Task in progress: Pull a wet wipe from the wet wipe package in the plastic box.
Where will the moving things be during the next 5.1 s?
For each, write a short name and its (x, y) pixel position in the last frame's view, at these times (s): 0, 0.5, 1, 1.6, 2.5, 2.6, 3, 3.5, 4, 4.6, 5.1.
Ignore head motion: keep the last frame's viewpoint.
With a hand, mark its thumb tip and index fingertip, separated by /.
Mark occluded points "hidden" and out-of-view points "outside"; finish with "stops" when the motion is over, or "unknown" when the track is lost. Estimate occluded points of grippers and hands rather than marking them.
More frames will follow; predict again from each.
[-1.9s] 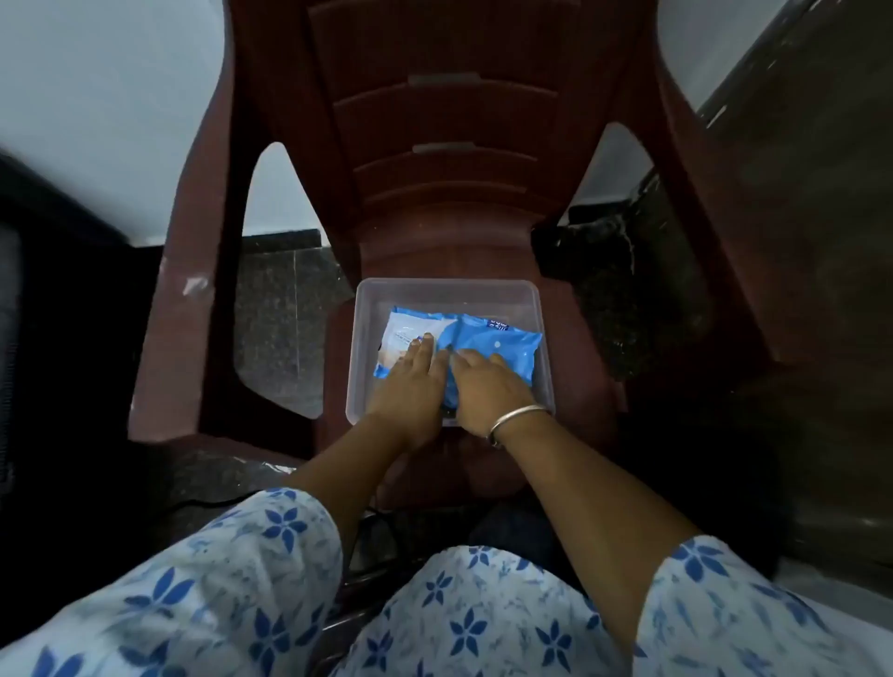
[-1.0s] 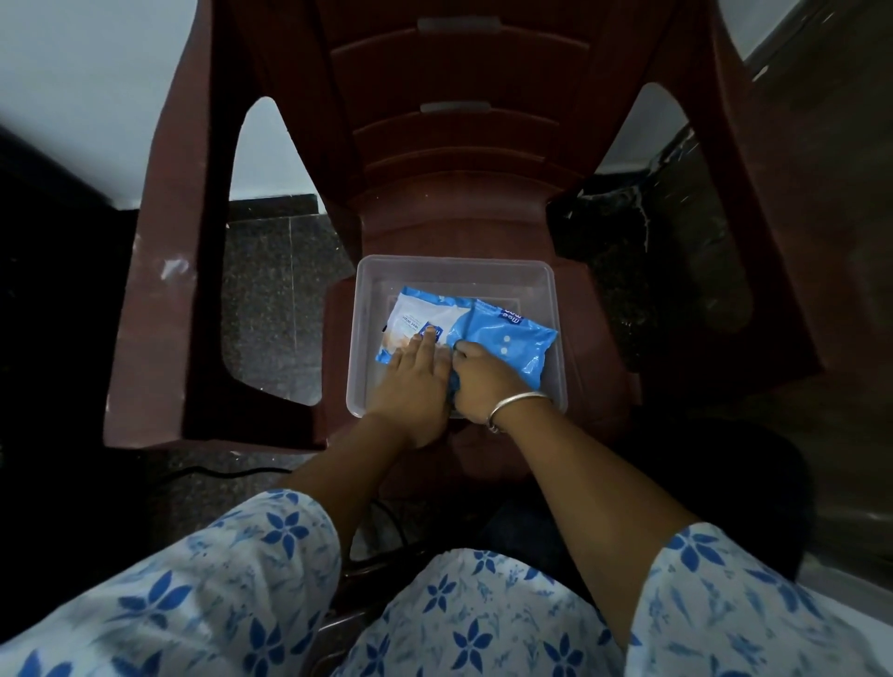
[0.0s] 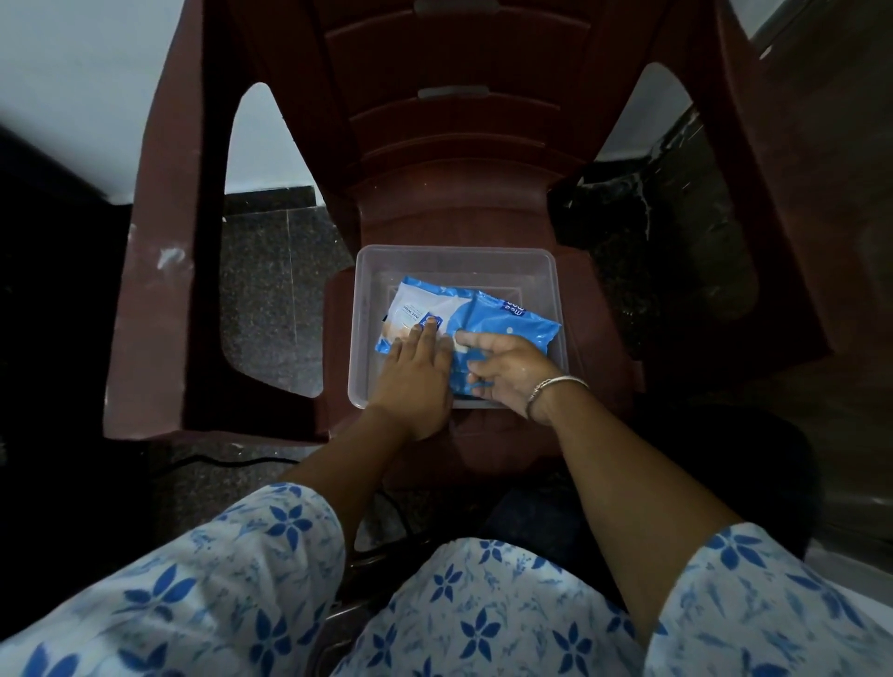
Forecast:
blue wet wipe package: (467, 329) (466, 330) (465, 328) (465, 325) (466, 312) (465, 311) (464, 310) (457, 323) (461, 329) (465, 314) (458, 319)
white wet wipe: (459, 342) (464, 338) (460, 336) (472, 329) (472, 324) (476, 318) (475, 313) (467, 326) (463, 324) (483, 320) (489, 326)
left hand: (448, 376)/(444, 327) (448, 375)/(444, 325) (448, 376)/(446, 326) (448, 375)/(444, 320) (463, 338)/(451, 322) (461, 332)/(454, 320) (466, 360)/(470, 330) (444, 358)/(457, 343) (444, 368)/(462, 355) (471, 344)/(463, 333) (475, 333)/(466, 335)
right hand: (467, 370)/(455, 340) (478, 339)/(468, 336) (473, 328)/(478, 335) (490, 324)/(483, 324) (480, 317)/(479, 318) (471, 329)/(471, 323) (482, 321)/(480, 312) (470, 333)/(460, 328) (458, 326)/(467, 333) (501, 299)/(491, 310) (492, 307)/(488, 315)

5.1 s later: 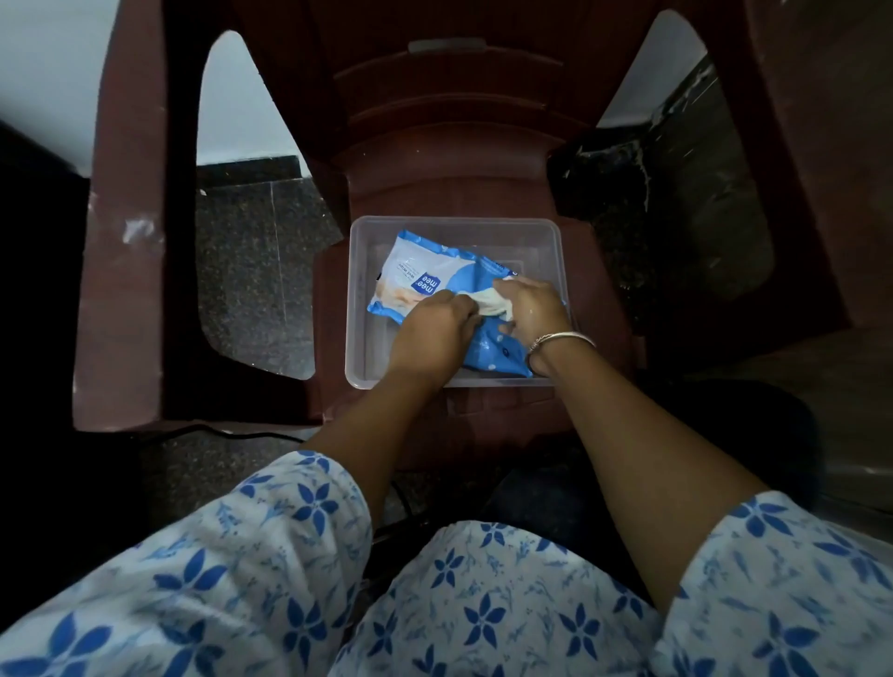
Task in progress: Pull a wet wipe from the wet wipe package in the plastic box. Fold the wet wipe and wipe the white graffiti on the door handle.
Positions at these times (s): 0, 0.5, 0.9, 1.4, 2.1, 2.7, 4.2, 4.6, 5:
white wet wipe: (490, 303) (502, 286) (549, 258) outside hidden hidden hidden hidden hidden
left hand: (476, 311)/(465, 312) (469, 316)/(460, 297) (518, 256)/(519, 258) outside unknown
right hand: (492, 282)/(489, 291) (496, 289)/(508, 273) (547, 277)/(557, 254) outside unknown

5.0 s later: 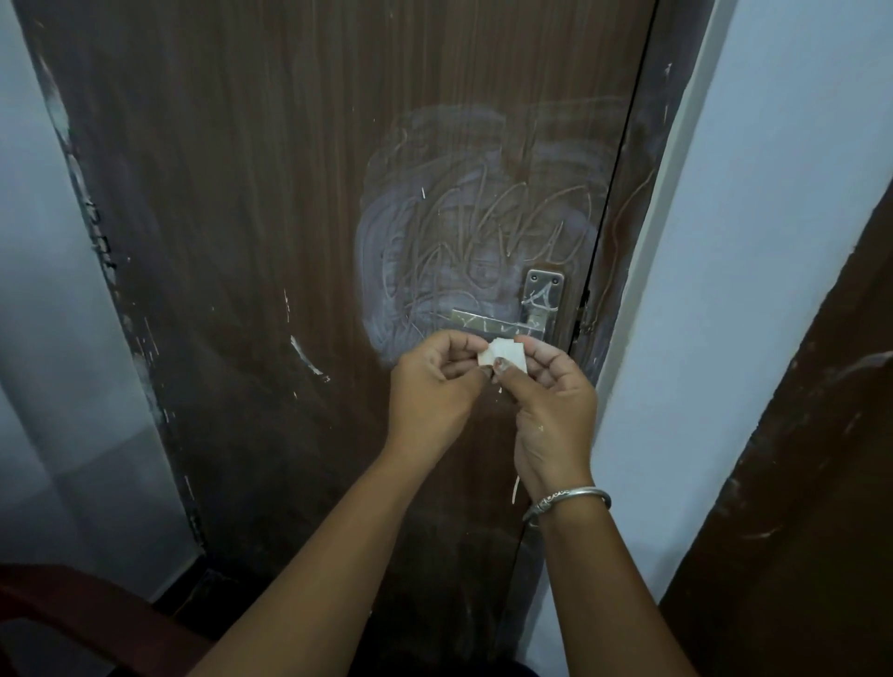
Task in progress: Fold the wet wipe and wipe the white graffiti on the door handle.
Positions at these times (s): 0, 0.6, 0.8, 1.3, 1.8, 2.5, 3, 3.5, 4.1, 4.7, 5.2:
white wet wipe: (504, 355) (527, 259) (514, 269) hidden hidden (565, 301) (562, 326) (554, 357) (515, 364) (496, 361) (486, 347)
left hand: (489, 368)/(490, 347) (476, 329)/(475, 300) (477, 322)/(473, 287) (474, 331)/(468, 295) (472, 341)/(469, 309) (478, 341)/(471, 293) (471, 348)/(466, 299) (473, 367)/(460, 321) (465, 383)/(453, 338) (502, 365)/(500, 353) (494, 352)/(486, 344)
right hand: (495, 364)/(517, 335) (547, 266)/(534, 259) (537, 266)/(523, 276) (539, 271)/(526, 276) (526, 273)/(516, 278) (574, 313)/(566, 296) (567, 324)/(562, 321) (563, 360)/(559, 345) (502, 363)/(512, 358) (487, 371)/(498, 358) (533, 377)/(537, 352)

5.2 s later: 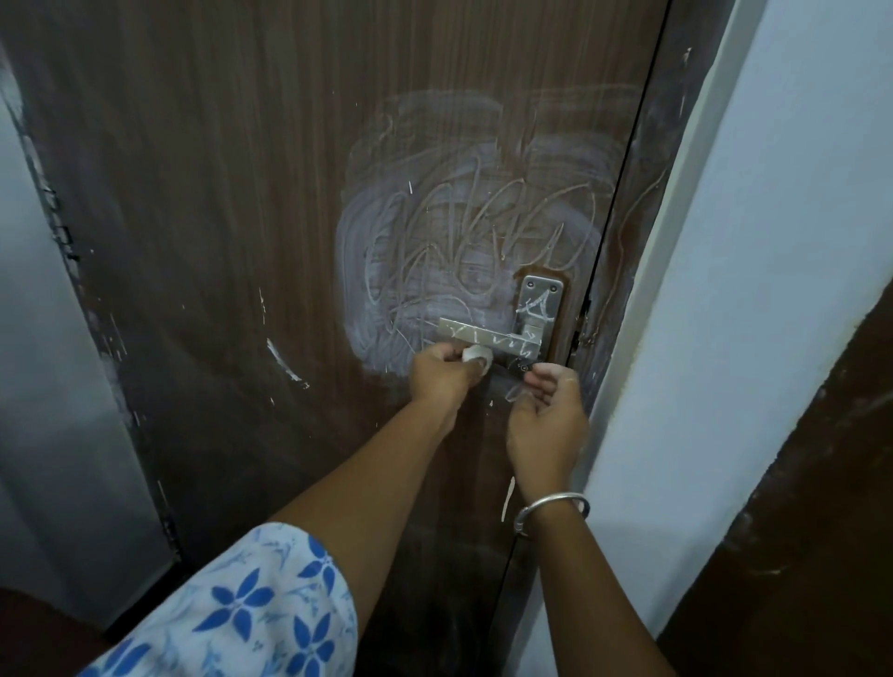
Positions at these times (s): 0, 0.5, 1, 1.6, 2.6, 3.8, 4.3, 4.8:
white wet wipe: (477, 357) (498, 361) (498, 363) (503, 329) (529, 259) (527, 278) (528, 279) (556, 283)
left hand: (485, 363)/(477, 354) (507, 363)/(505, 359) (494, 371)/(501, 359) (436, 298)/(491, 333) (531, 273)/(523, 271) (420, 311)/(452, 288) (427, 324)/(455, 300) (429, 338)/(452, 312)
right hand: (527, 393)/(532, 366) (549, 373)/(556, 325) (554, 374)/(558, 329) (548, 374)/(555, 330) (546, 373)/(552, 331) (537, 290)/(535, 288) (539, 287)/(540, 283) (558, 288)/(560, 283)

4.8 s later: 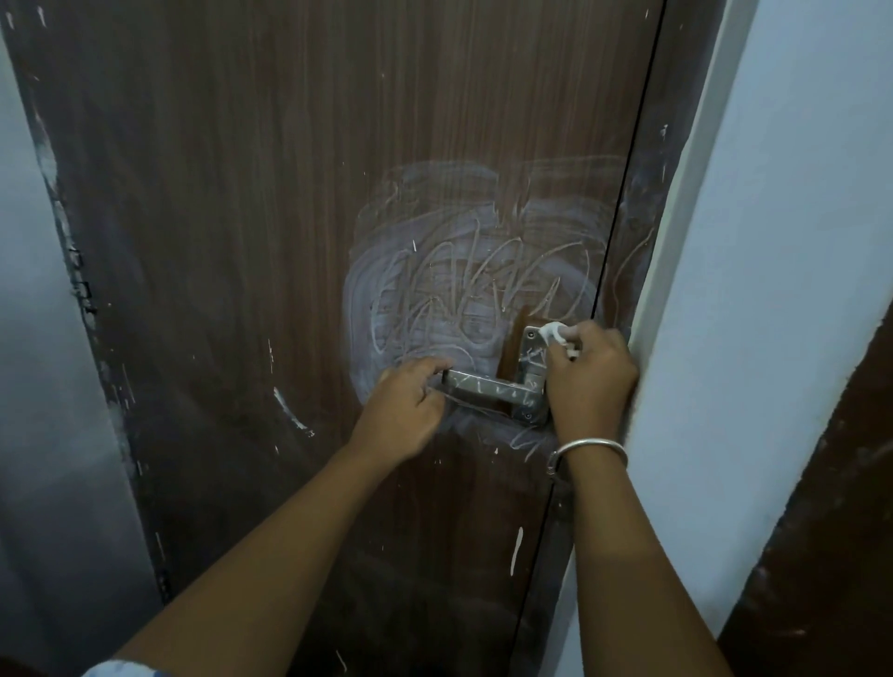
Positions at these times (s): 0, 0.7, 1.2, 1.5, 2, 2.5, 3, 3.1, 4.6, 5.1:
white wet wipe: (555, 334) (533, 344) (520, 354) (539, 360) (550, 367) (554, 387) (549, 418) (537, 427) (516, 412) (522, 413)
left hand: (433, 389)/(455, 362) (435, 408)/(455, 368) (436, 415)/(457, 370) (443, 414)/(460, 367) (444, 419)/(458, 368) (442, 425)/(460, 367) (438, 427)/(461, 365) (456, 425)/(465, 362) (510, 410)/(520, 407) (518, 422)/(535, 407)
right hand: (558, 339)/(559, 333) (537, 347)/(538, 340) (529, 349)/(524, 355) (550, 361)/(544, 360) (554, 370)/(552, 357) (556, 395)/(557, 379) (540, 416)/(543, 401) (534, 416)/(540, 406) (537, 444)/(550, 374) (521, 412)/(531, 401)

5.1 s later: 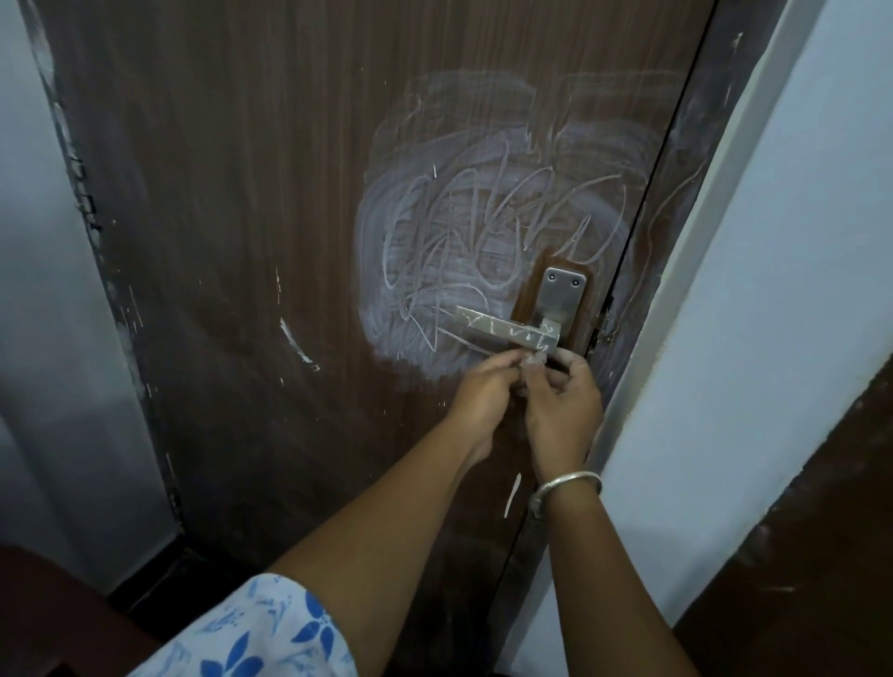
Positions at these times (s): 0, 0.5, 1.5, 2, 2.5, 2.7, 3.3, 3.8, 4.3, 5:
white wet wipe: (534, 359) (534, 363) (528, 378) (512, 387) (536, 386) (569, 366) (547, 320) (547, 322) (550, 334) (549, 332)
left hand: (529, 367)/(549, 353) (466, 384)/(483, 364) (471, 391)/(483, 367) (463, 394)/(475, 373) (457, 386)/(462, 362) (459, 364)/(461, 331) (464, 361)/(454, 304) (473, 368)/(448, 308) (466, 380)/(445, 325) (467, 373)/(447, 317)
right hand: (534, 357)/(544, 348) (547, 350)/(556, 352) (544, 372)/(547, 382) (525, 377)/(530, 385) (547, 380)/(558, 372) (577, 364)/(584, 344) (569, 315)/(545, 302) (572, 327)/(542, 314) (570, 331)/(541, 325) (568, 333)/(544, 321)

